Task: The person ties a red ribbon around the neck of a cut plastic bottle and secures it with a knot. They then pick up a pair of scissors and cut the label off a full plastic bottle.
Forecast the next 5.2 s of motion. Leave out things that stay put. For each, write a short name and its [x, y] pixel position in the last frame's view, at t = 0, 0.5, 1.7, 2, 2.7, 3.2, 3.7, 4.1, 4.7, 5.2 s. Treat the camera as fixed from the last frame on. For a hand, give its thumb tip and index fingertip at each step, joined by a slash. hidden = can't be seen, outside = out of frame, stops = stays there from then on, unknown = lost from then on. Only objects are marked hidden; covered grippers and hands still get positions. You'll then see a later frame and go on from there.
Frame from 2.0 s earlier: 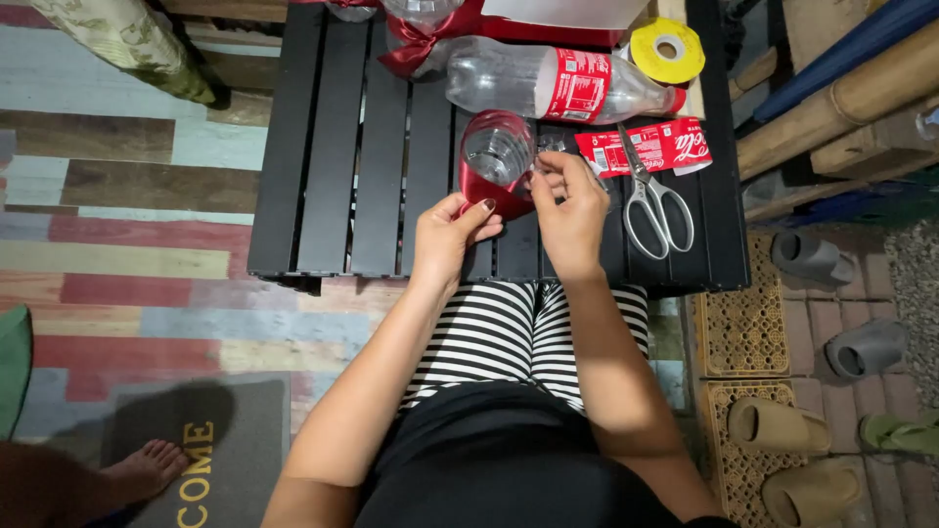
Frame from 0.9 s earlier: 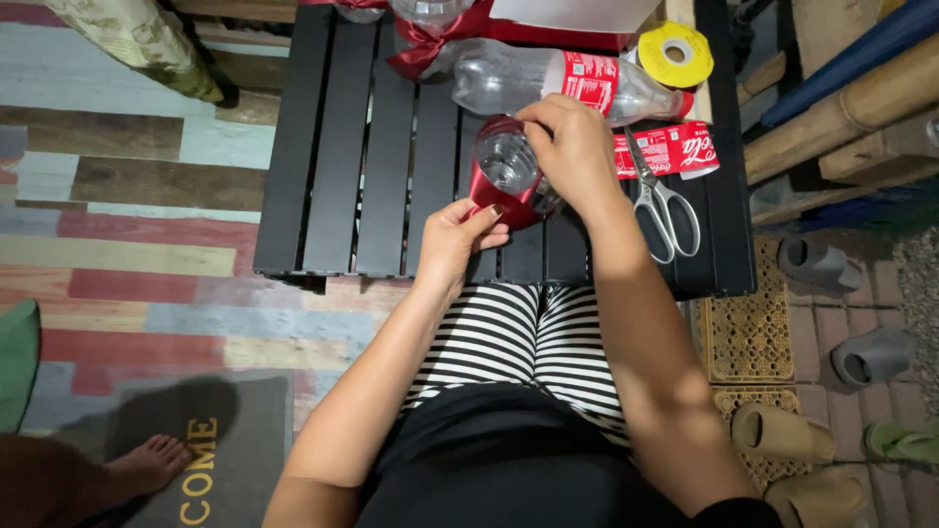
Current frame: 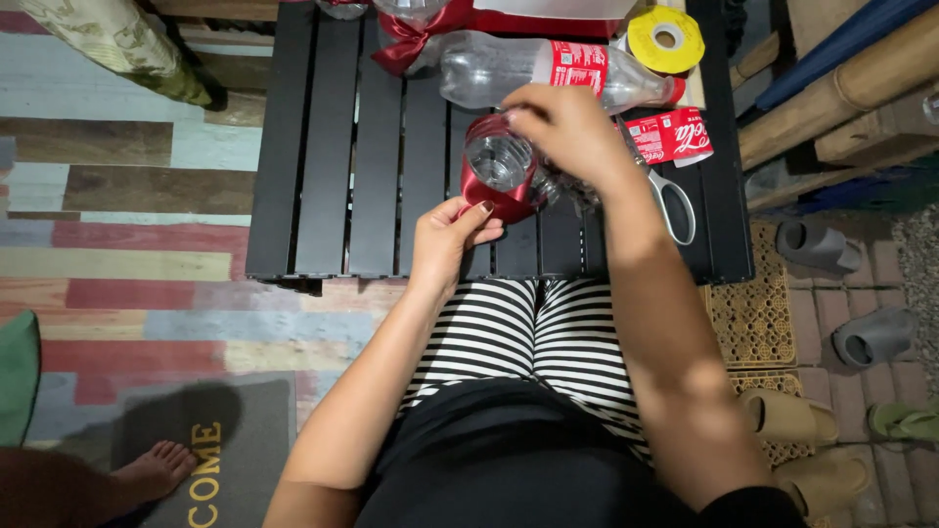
left hand: [482, 208]/[489, 206] [485, 209]/[484, 210] [484, 210]/[485, 209] [481, 207]/[482, 210] [484, 208]/[484, 209] [482, 212]/[475, 209] [481, 213]/[468, 197] [481, 214]/[470, 196] [478, 209]/[468, 198] [470, 209]/[459, 197]
right hand: [519, 122]/[510, 108] [520, 218]/[526, 192] [505, 223]/[511, 215] [506, 223]/[506, 211] [520, 182]/[504, 201] [502, 204]/[505, 199] [503, 206]/[514, 192] [496, 205]/[495, 182] [510, 190]/[509, 185] [536, 181]/[533, 182]

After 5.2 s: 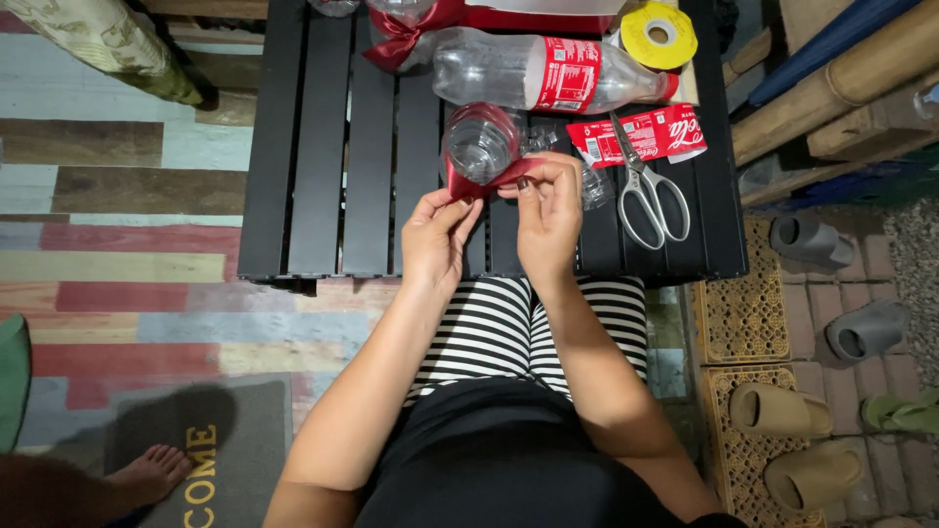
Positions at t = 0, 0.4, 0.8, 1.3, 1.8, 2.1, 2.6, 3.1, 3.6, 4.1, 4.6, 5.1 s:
cut clear plastic bottle piece: [480, 145] [480, 145] [480, 145] [480, 145] [480, 145] [480, 145] [480, 145] [480, 143] [476, 143] [482, 152] [472, 157] [467, 168]
left hand: [464, 203]/[454, 192] [465, 200]/[453, 189] [465, 199]/[454, 188] [460, 197]/[452, 185] [457, 197]/[456, 192] [452, 194]/[454, 190] [453, 198]/[441, 175] [447, 191]/[442, 150] [452, 195]/[448, 184] [473, 201]/[479, 184] [476, 218]/[460, 204] [473, 226]/[471, 227]
right hand: [530, 174]/[527, 175] [524, 184]/[527, 188] [513, 180]/[513, 168] [511, 176]/[515, 176] [518, 164]/[522, 167] [536, 159]/[541, 163] [521, 165]/[524, 160] [521, 155]/[525, 155] [513, 164]/[514, 162] [510, 168]/[518, 163] [513, 167]/[511, 163] [518, 168]/[505, 161]

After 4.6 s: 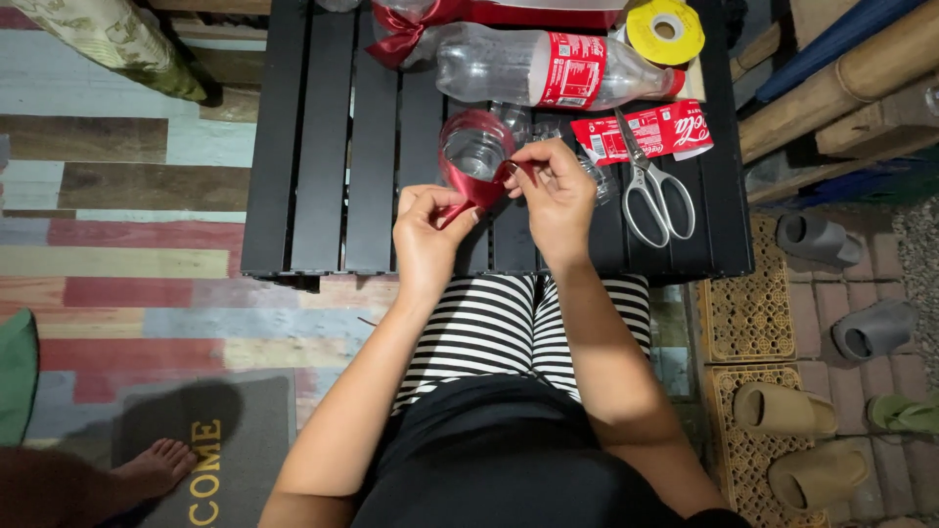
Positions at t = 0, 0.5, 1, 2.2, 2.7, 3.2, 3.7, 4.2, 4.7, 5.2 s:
red satin ribbon: [477, 185] [475, 196] [469, 182] [461, 175] [452, 159] [455, 165] [442, 156] [443, 150] [456, 168] [462, 173]
cut clear plastic bottle piece: [475, 154] [471, 165] [469, 154] [466, 147] [458, 155] [453, 150] [434, 155] [441, 152] [466, 180] [475, 205]
left hand: [479, 215]/[463, 202] [476, 223]/[474, 224] [469, 214]/[462, 228] [443, 199]/[438, 186] [461, 213]/[446, 238] [461, 208]/[477, 197] [451, 197]/[472, 183] [461, 198]/[469, 176] [446, 191]/[449, 188] [439, 190]/[437, 187]
right hand: [516, 164]/[515, 160] [522, 165]/[509, 158] [517, 165]/[519, 159] [528, 161]/[531, 157] [515, 169]/[518, 168] [498, 182]/[504, 179] [491, 188]/[497, 185] [463, 208]/[465, 206] [521, 177]/[518, 163] [507, 171]/[495, 140]

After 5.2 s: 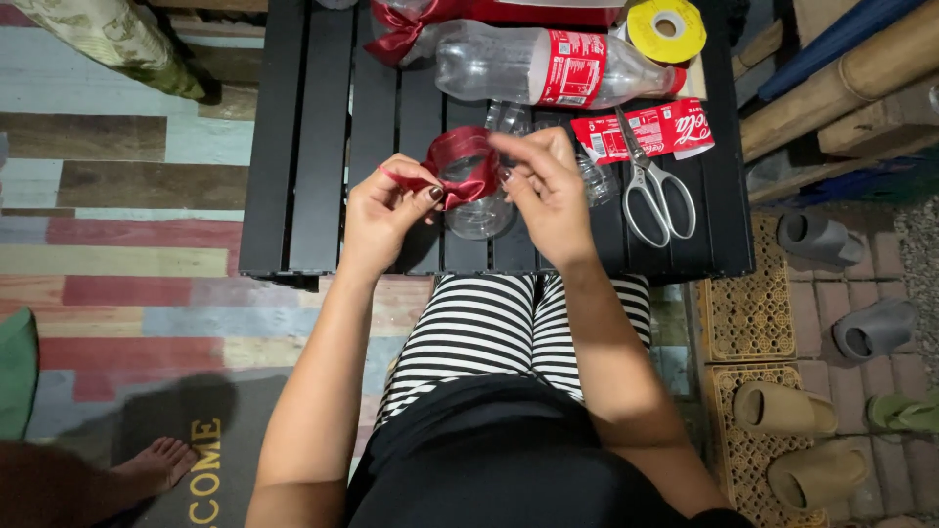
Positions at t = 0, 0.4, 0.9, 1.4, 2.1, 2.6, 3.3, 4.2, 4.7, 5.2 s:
red satin ribbon: [462, 170] [469, 164] [468, 175] [459, 179] [460, 169] [462, 167] [474, 161] [491, 214] stops
cut clear plastic bottle piece: [475, 202] [472, 175] [468, 157] [459, 154] [461, 159] [461, 167] [471, 183] [462, 189] [466, 182] [470, 181]
left hand: [439, 187]/[437, 184] [461, 204]/[470, 203] [458, 209]/[465, 207] [450, 198]/[440, 199] [452, 194]/[434, 197] [460, 203]/[444, 204] [446, 180]/[452, 166] [483, 184]/[497, 187] [486, 188]/[488, 191] [487, 193]/[493, 193]
right hand: [508, 168]/[497, 137] [495, 191]/[485, 158] [490, 180]/[479, 182] [482, 197]/[479, 202] [468, 206]/[465, 217] [478, 189]/[461, 174] [478, 190]/[467, 182] [509, 191]/[500, 182] [504, 200]/[495, 190] [502, 201]/[497, 196]

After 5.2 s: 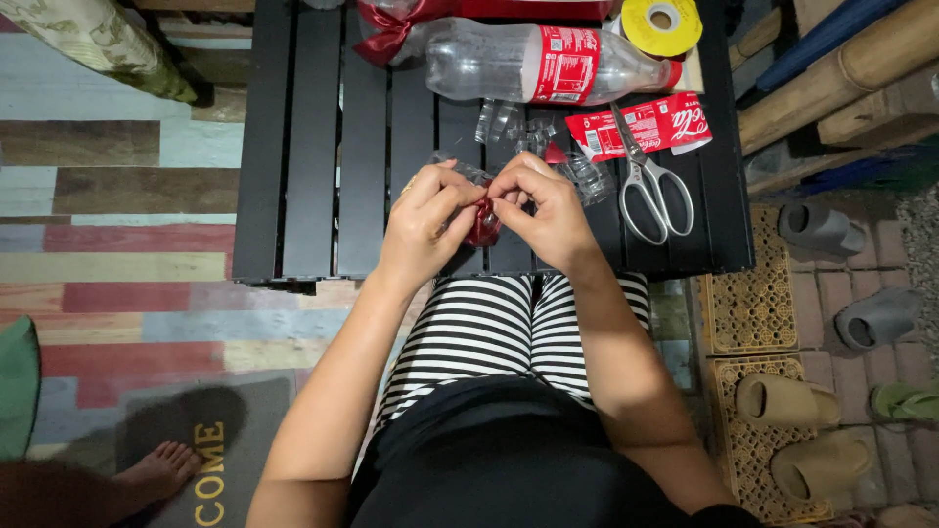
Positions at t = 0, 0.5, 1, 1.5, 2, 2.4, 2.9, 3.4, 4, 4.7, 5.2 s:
red satin ribbon: [483, 220] [481, 219] [481, 218] [486, 207] [491, 206] [495, 202] [494, 197] [493, 177] [510, 153] [493, 175] [498, 185]
cut clear plastic bottle piece: [459, 182] [457, 181] [457, 181] [461, 188] [465, 193] [466, 193] [465, 193] [456, 194] [450, 193] [467, 205] [467, 195]
left hand: [477, 194]/[482, 194] [476, 191]/[481, 196] [478, 194]/[480, 194] [462, 194]/[464, 197] [466, 210]/[464, 217] [465, 214]/[460, 227] [469, 218]/[463, 225] [464, 229]/[449, 191] [474, 229]/[420, 153] [496, 245]/[453, 169] [430, 236]/[427, 184]
right hand: [494, 201]/[488, 196] [493, 198]/[487, 197] [496, 188]/[488, 192] [499, 182]/[494, 184] [514, 172]/[508, 175] [524, 166]/[518, 167] [526, 165]/[525, 161] [505, 189]/[521, 161] [524, 185]/[525, 164] [508, 199]/[500, 196] [517, 197]/[519, 220]

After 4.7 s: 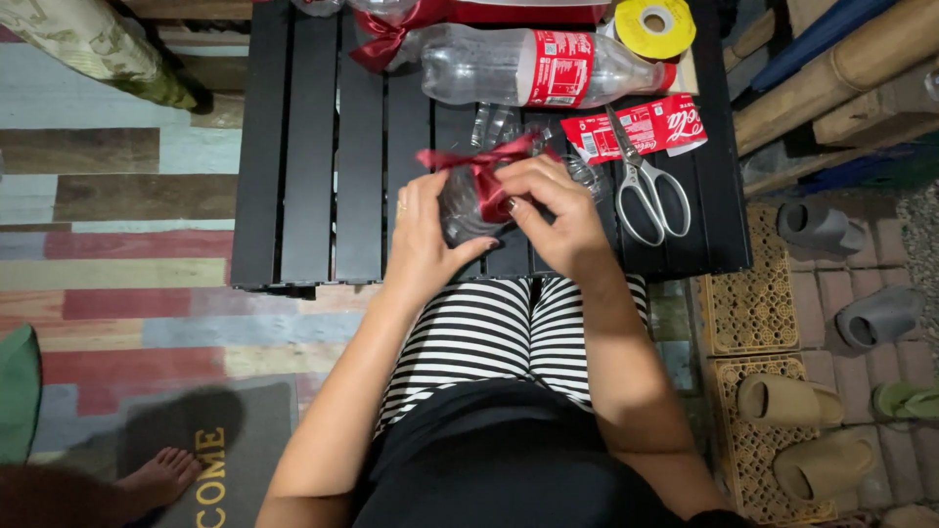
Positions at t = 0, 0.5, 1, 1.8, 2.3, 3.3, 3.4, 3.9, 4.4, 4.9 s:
red satin ribbon: [490, 176] [495, 185] [526, 176] [538, 149] [532, 153] [524, 160] stops
cut clear plastic bottle piece: [465, 205] [465, 196] [486, 197] [508, 188] [504, 187] [502, 184] [502, 184] [501, 176] stops
left hand: [495, 245]/[451, 170] [428, 237]/[425, 185] [490, 230]/[490, 181] [490, 196]/[488, 188] [498, 195]/[491, 183] [493, 187]/[504, 191] [492, 185]/[505, 188] [503, 206]/[506, 197] stops
right hand: [505, 199]/[497, 196] [514, 198]/[516, 220] [540, 192]/[531, 189] [540, 177]/[546, 177] [534, 181]/[542, 180] [525, 178]/[526, 172] [525, 176]/[526, 170] [526, 171]/[528, 166] [514, 183]/[522, 180] [512, 191]/[522, 187]

